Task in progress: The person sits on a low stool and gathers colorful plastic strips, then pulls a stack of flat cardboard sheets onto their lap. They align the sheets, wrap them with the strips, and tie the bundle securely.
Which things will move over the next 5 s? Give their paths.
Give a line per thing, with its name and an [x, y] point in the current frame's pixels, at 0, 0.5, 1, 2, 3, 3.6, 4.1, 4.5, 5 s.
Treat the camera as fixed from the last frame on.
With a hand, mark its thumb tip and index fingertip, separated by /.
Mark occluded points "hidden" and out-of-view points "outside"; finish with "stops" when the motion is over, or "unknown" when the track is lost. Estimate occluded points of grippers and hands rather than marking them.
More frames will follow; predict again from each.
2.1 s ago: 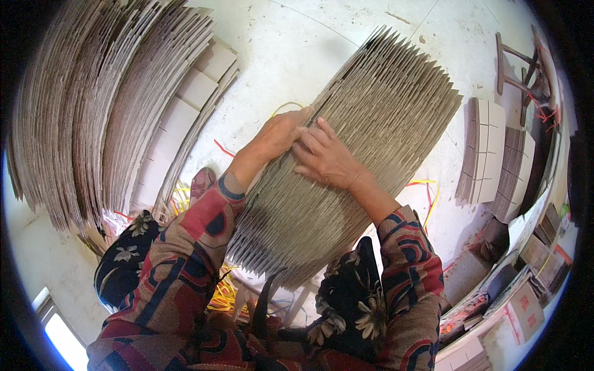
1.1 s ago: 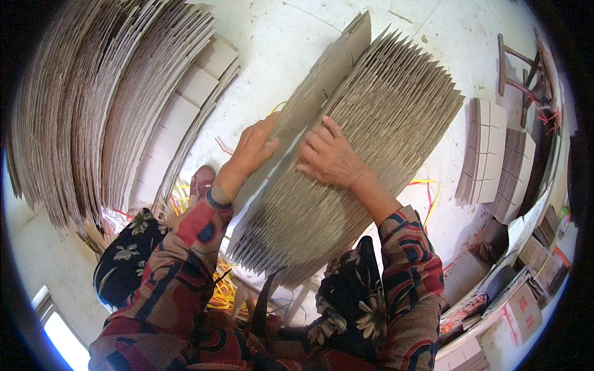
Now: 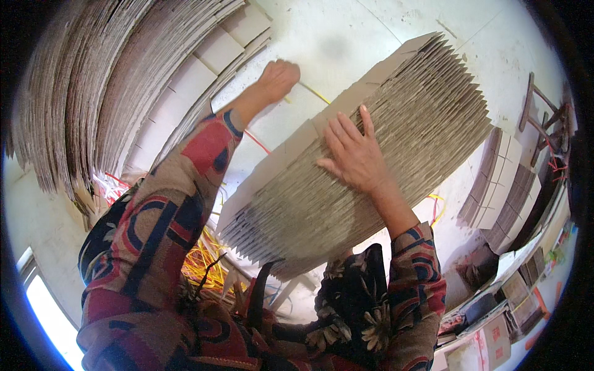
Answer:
stack of flat cardboard sheets: [360, 162] [349, 160] [344, 167] [341, 169] [352, 163] [368, 161] [369, 160] [366, 159] [363, 159]
thin bunch of cardboard sheets: hidden hidden hidden hidden [60, 34] [338, 73] [337, 102] [334, 106] hidden
yellow plastic strip: [311, 90] [302, 74] stops
left hand: [289, 77]/[289, 75] [296, 49]/[305, 37] [50, 101]/[45, 90] unknown
right hand: [319, 160]/[329, 125] [323, 159]/[331, 128] [334, 148]/[340, 124] [339, 149]/[341, 125] [325, 148]/[331, 124] [321, 152]/[330, 127] [319, 152]/[328, 126] [320, 153]/[328, 127] [318, 161]/[322, 117]

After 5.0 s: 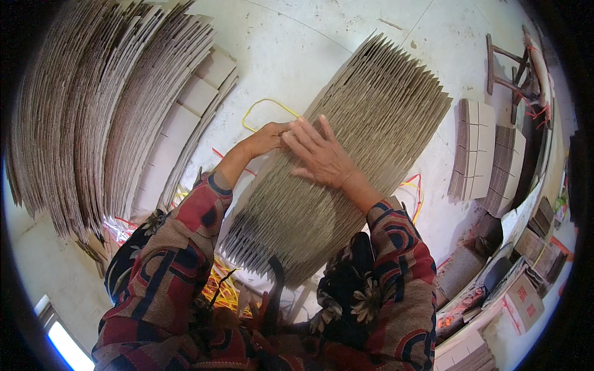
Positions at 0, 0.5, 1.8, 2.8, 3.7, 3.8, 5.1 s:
yellow plastic strip: [265, 100] [265, 100] [265, 100] [289, 102] [355, 92] [364, 93] [383, 153]
left hand: [294, 141]/[302, 130] [293, 155]/[301, 134] [285, 142]/[293, 135] [283, 83]/[287, 82] [344, 95]/[348, 100] [350, 95]/[355, 100] [414, 183]/[417, 179]
right hand: [295, 173]/[289, 135] [287, 171]/[292, 131] [283, 182]/[279, 148] [285, 182]/[289, 154] [281, 177]/[288, 157] [281, 177]/[288, 157] [361, 194]/[386, 178]

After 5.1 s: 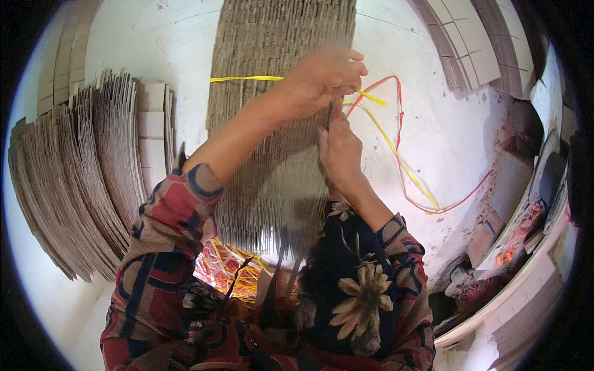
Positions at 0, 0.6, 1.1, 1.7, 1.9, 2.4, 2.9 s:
yellow plastic strip: [274, 79] [281, 79] [276, 80] [287, 81] [293, 84] [295, 76] [288, 63]
left hand: [352, 89]/[355, 83] [349, 78]/[351, 75] [343, 72]/[343, 71] [344, 85]/[347, 80] [344, 99]/[347, 94] [344, 94]/[349, 85] [337, 83]/[336, 85]
right hand: [320, 133]/[341, 101] [349, 109]/[346, 104] [352, 88]/[350, 90] [385, 105]/[393, 108] [404, 89]/[404, 88] [351, 114]/[343, 108] [345, 114]/[338, 91]

